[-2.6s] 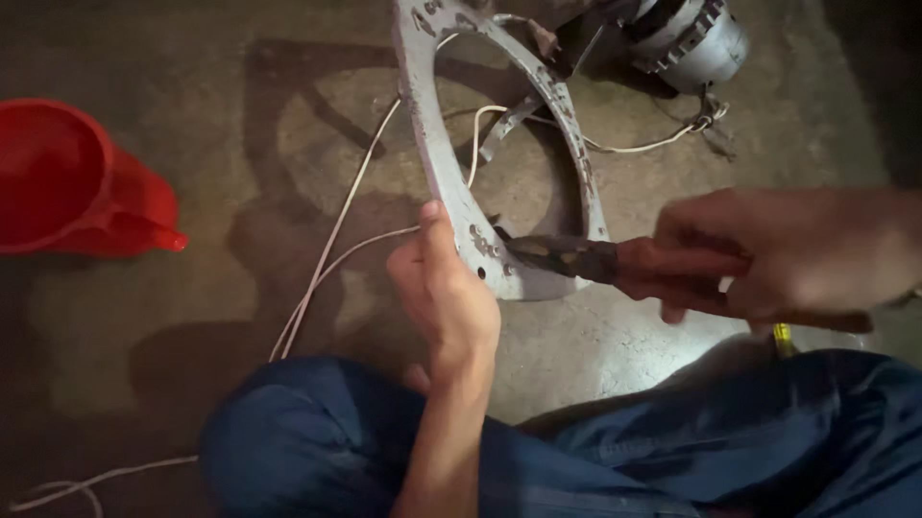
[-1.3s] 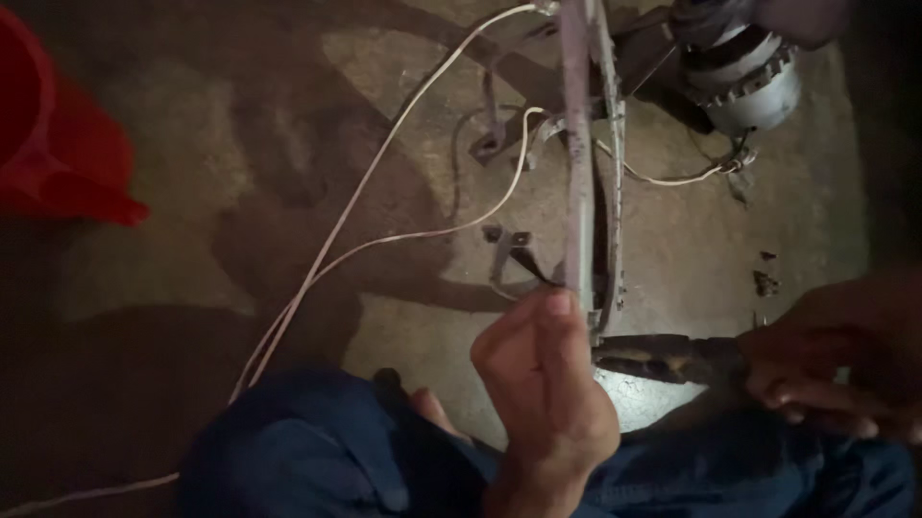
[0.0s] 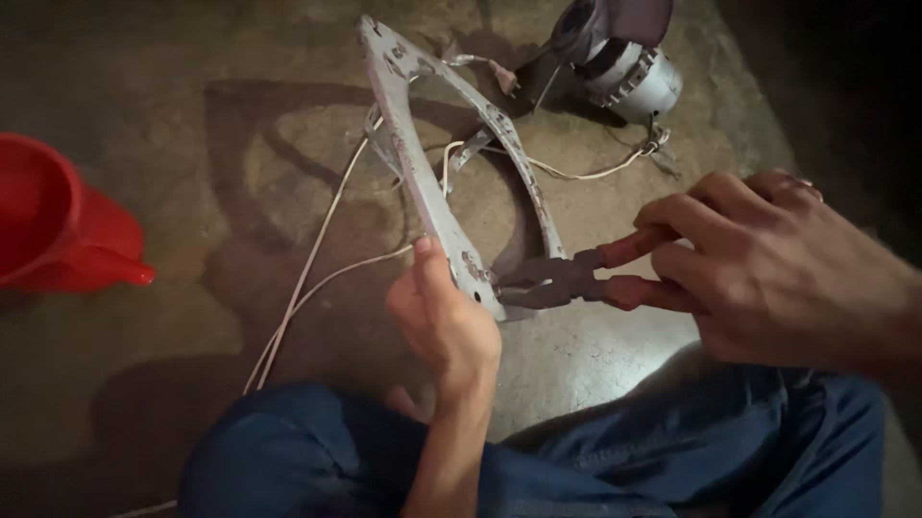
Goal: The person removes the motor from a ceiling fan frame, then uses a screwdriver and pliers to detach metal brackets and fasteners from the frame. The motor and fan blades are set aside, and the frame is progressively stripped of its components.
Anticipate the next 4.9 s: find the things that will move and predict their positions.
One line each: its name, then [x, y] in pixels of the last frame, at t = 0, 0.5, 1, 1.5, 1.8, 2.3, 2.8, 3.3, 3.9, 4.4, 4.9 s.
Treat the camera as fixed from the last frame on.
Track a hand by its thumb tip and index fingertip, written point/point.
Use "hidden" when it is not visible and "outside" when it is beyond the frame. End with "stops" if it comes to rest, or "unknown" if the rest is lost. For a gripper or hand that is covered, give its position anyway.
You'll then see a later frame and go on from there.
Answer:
grey metal fan frame: [461, 170] [459, 161] [445, 158] [458, 161] [450, 156] [455, 162] [449, 154] [442, 151] [453, 151] [451, 155] [458, 152]
red-handled pliers: [619, 276] [627, 268] [609, 233] [608, 257] [592, 227] [623, 277] [627, 247] [607, 230] [604, 289] [630, 294] [610, 260]
left hand: [425, 240]/[470, 267] [425, 234]/[471, 265] [419, 228]/[467, 259] [423, 224]/[461, 253] [415, 220]/[460, 247] [408, 220]/[455, 248] [410, 220]/[461, 251] [402, 221]/[455, 250] [409, 221]/[456, 253] [405, 223]/[455, 253] [427, 218]/[460, 257]
right hand: [634, 309]/[649, 263] [741, 279]/[676, 293] [661, 224]/[647, 246] [681, 271]/[635, 274] [639, 243]/[633, 180] [688, 296]/[688, 312] [740, 242]/[670, 268] [687, 224]/[648, 249] [643, 294]/[663, 256] [687, 334]/[637, 315] [641, 289]/[638, 263]

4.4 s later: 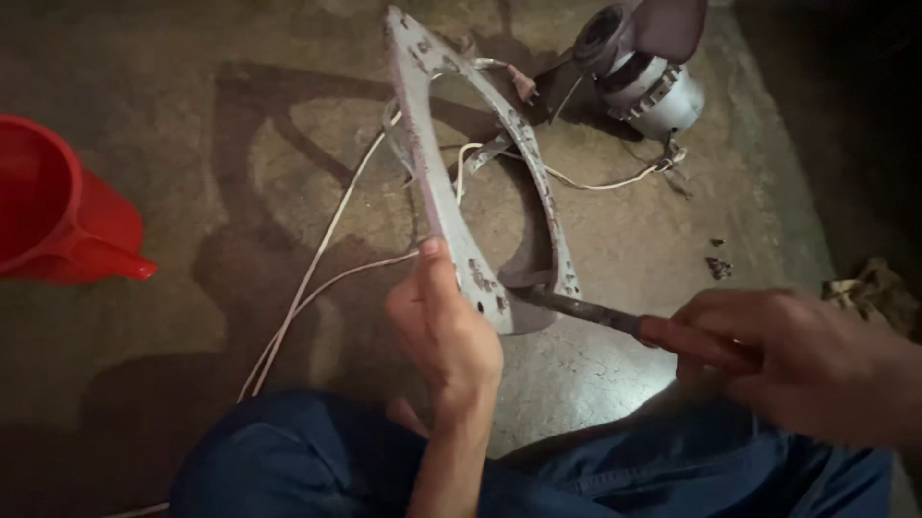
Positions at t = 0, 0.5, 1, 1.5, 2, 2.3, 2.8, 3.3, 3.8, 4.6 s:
grey metal fan frame: [480, 176] [488, 174] [486, 172] [482, 173] [487, 183] [480, 179] [469, 169] [467, 161] [478, 147] [471, 167]
red-handled pliers: [648, 329] [634, 296] [625, 287] [610, 257] [620, 302] [623, 305] [633, 277] [633, 264] [652, 277] [615, 248]
left hand: [427, 242]/[475, 276] [451, 240]/[480, 282] [452, 240]/[476, 283] [429, 233]/[468, 282] [431, 240]/[459, 305] [433, 238]/[462, 299] [443, 235]/[472, 283] [448, 235]/[478, 288] [443, 232]/[478, 273] [430, 241]/[468, 269]
right hand: [707, 378]/[655, 353] [667, 330]/[663, 301] [638, 326]/[660, 267] [631, 241]/[640, 188] [661, 317]/[628, 265] [710, 346]/[685, 338] [771, 275]/[694, 329] [757, 253]/[702, 285] [730, 293]/[667, 297] [659, 264]/[668, 205]

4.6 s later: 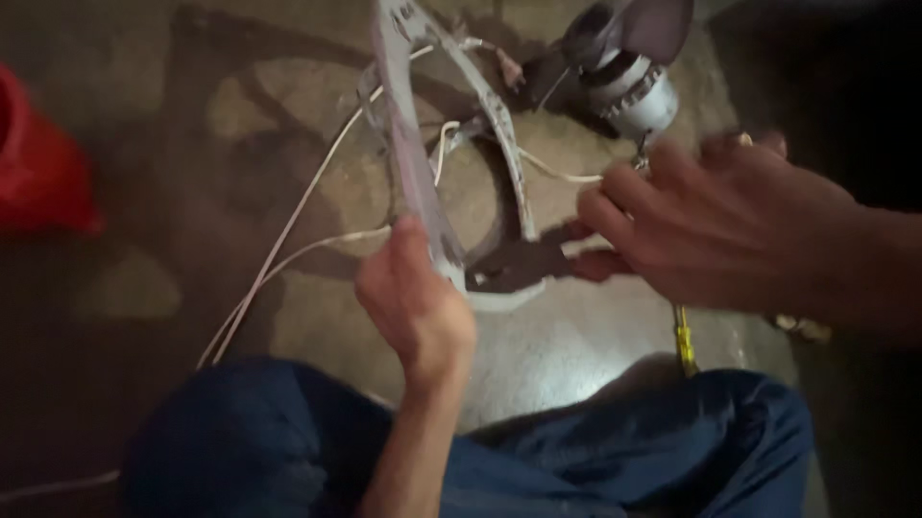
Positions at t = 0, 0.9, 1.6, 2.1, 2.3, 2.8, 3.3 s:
red-handled pliers: [588, 250] [598, 267] [595, 259] [599, 266] [604, 285] [585, 255] [594, 274]
left hand: [406, 227]/[442, 258] [395, 222]/[433, 265] [395, 220]/[436, 259] [394, 223]/[439, 249] [408, 222]/[434, 234] [412, 220]/[448, 238] [401, 215]/[445, 251]
right hand: [628, 270]/[642, 214] [707, 280]/[648, 297] [700, 254]/[642, 286] [693, 288]/[623, 276] [676, 307]/[630, 303] [610, 274]/[633, 208] [688, 302]/[633, 310]

